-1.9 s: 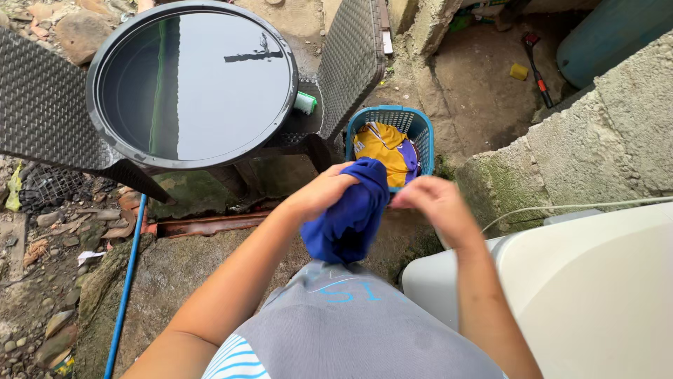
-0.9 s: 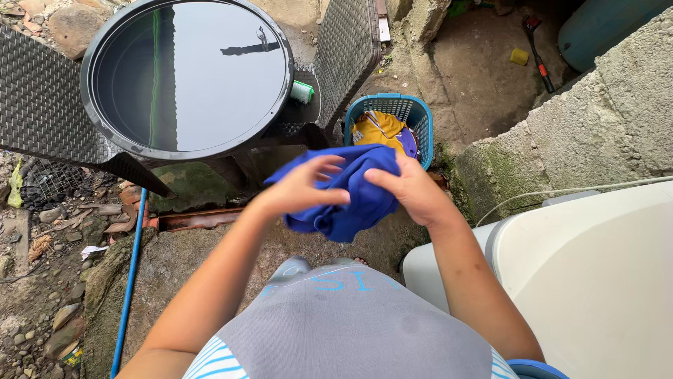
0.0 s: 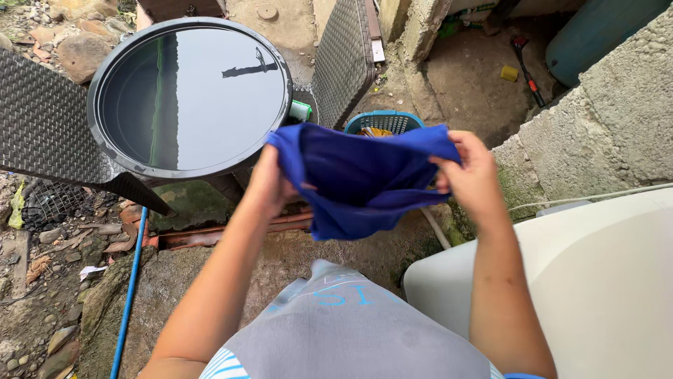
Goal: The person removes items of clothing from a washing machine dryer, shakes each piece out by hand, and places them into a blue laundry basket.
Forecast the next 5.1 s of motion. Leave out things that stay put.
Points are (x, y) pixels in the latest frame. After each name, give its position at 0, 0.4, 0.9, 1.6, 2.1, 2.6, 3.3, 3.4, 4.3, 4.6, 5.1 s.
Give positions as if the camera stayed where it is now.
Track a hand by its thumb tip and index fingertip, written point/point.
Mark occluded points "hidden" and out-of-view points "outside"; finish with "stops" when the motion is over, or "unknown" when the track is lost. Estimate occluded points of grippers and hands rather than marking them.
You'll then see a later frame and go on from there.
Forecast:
dark royal-blue garment: (360, 179) (371, 201) (329, 196) (321, 186) (350, 192) (334, 234) (390, 163) (405, 148) (410, 179) stops
left hand: (271, 142)/(304, 152) (294, 150)/(290, 128) (219, 177)/(266, 174) (195, 165)/(185, 153) (170, 107)/(192, 133) (347, 218)/(348, 197) (294, 195)/(298, 191) (295, 195)/(298, 192) (502, 318)/(503, 309) outside outside
right hand: (437, 160)/(439, 141) (458, 187)/(450, 180) (411, 196)/(369, 200) (437, 206)/(436, 182) (518, 136)/(516, 144) (345, 231)/(349, 197) (407, 154)/(406, 151) (419, 151)/(417, 151) (583, 364)/(566, 340) outside outside

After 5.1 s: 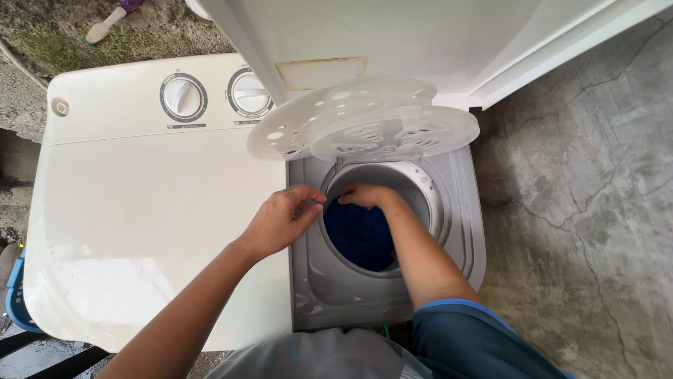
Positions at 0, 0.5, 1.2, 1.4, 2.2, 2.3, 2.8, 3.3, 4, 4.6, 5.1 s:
bright blue printed T-shirt: (359, 234) (356, 208) (467, 119) (337, 146) outside outside outside outside outside outside outside
left hand: (318, 210)/(320, 203) (300, 191)/(305, 180) (359, 185)/(355, 153) (288, 114)/(306, 112) outside outside outside outside outside outside outside
right hand: (342, 203)/(342, 196) (328, 240)/(330, 233) (588, 129)/(536, 67) (437, 147)/(414, 108) outside/(83, 370) outside outside outside outside outside outside

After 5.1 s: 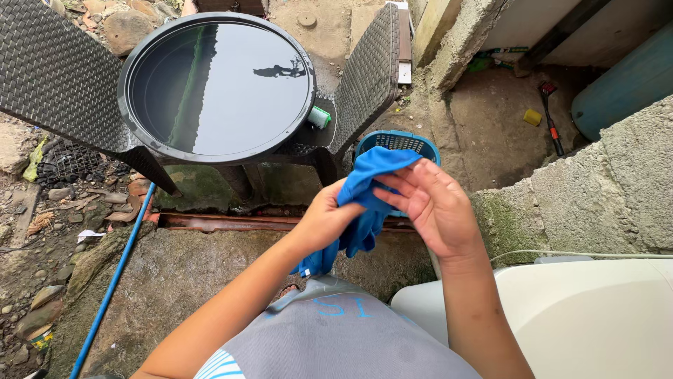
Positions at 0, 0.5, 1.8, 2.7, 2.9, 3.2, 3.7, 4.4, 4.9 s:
bright blue printed T-shirt: (363, 205) (365, 195) (351, 220) (349, 225) (360, 232) (365, 229) (366, 208) (356, 221) (344, 206)
left hand: (364, 202)/(372, 188) (322, 155)/(317, 156) (345, 191)/(356, 189) (348, 195)/(361, 190) (345, 239)/(355, 221) (351, 192)/(368, 188) (362, 224)/(361, 202) (351, 231)/(355, 206) (362, 220)/(364, 187)
right hand: (421, 167)/(397, 156) (470, 156)/(447, 152) (375, 235)/(376, 202) (370, 241)/(369, 219) (402, 213)/(384, 199) (396, 220)/(399, 208) (464, 168)/(441, 178) (441, 170)/(437, 174) (374, 202)/(373, 203)

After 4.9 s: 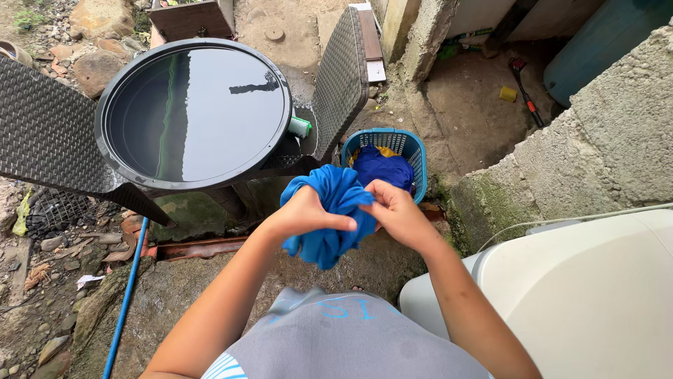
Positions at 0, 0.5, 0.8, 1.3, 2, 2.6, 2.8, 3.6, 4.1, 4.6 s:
bright blue printed T-shirt: (331, 211) (354, 233) (339, 210) (336, 209) (337, 184) (317, 184) (307, 186) (309, 201) (297, 259) (307, 221)
left hand: (350, 222)/(347, 190) (332, 188)/(347, 195) (326, 163)/(349, 169) (293, 162)/(320, 161) (330, 156)/(348, 153) (224, 220)/(219, 174) (196, 204)/(196, 192) (17, 84)/(40, 81) (76, 230)/(160, 208) (179, 218)/(181, 209)
right hand: (360, 203)/(360, 204) (420, 167)/(413, 176) (337, 247)/(333, 231) (385, 201)/(346, 200) (368, 239)/(366, 236) (440, 174)/(441, 168) (456, 171)/(446, 169) (546, 62)/(533, 70) (413, 218)/(400, 207) (423, 224)/(426, 181)

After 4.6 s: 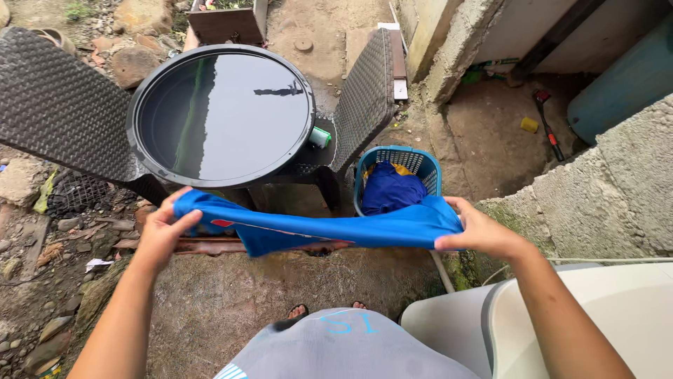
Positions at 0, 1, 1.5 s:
bright blue printed T-shirt: (321, 228) (355, 242) (400, 178)
left hand: (199, 213)/(200, 205) (345, 215)/(348, 205) (307, 229)/(310, 223)
right hand: (439, 245)/(445, 201) (379, 218)/(379, 214) (392, 201)/(398, 194)

